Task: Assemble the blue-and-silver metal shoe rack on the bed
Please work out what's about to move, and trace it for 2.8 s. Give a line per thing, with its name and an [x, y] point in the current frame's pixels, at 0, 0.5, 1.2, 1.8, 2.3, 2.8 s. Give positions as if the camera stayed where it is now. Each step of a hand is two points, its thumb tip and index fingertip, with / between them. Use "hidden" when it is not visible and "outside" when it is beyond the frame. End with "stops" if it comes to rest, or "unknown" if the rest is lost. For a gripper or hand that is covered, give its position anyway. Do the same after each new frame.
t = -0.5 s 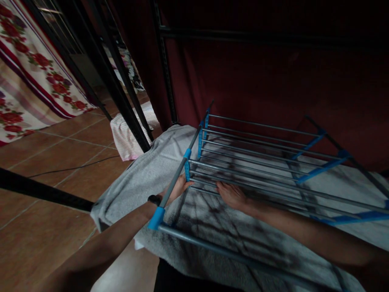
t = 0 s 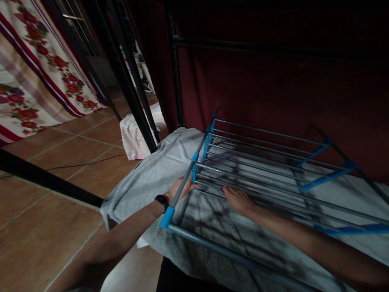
blue-and-silver metal shoe rack: [254, 182] [253, 182] [251, 182] [245, 179] stops
right hand: [225, 194]/[223, 194] [226, 196]/[224, 193] [234, 200]/[225, 193] [228, 201]/[225, 200] [222, 198]/[222, 201] [221, 198]/[221, 199]

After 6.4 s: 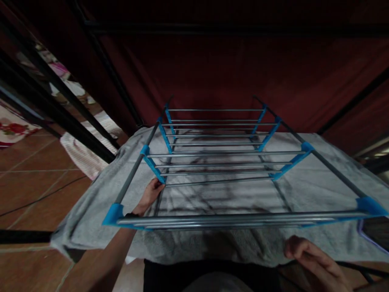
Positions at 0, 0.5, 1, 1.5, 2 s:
right hand: [299, 256]/[300, 259] [247, 193]/[240, 188] [215, 190]/[211, 190] [196, 185]/[195, 186] [197, 186]/[194, 186]

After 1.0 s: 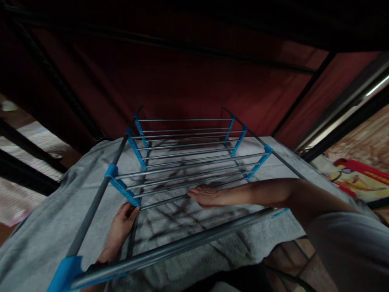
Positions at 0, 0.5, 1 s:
right hand: [198, 202]/[194, 202] [178, 200]/[177, 202] [179, 202]/[176, 202]

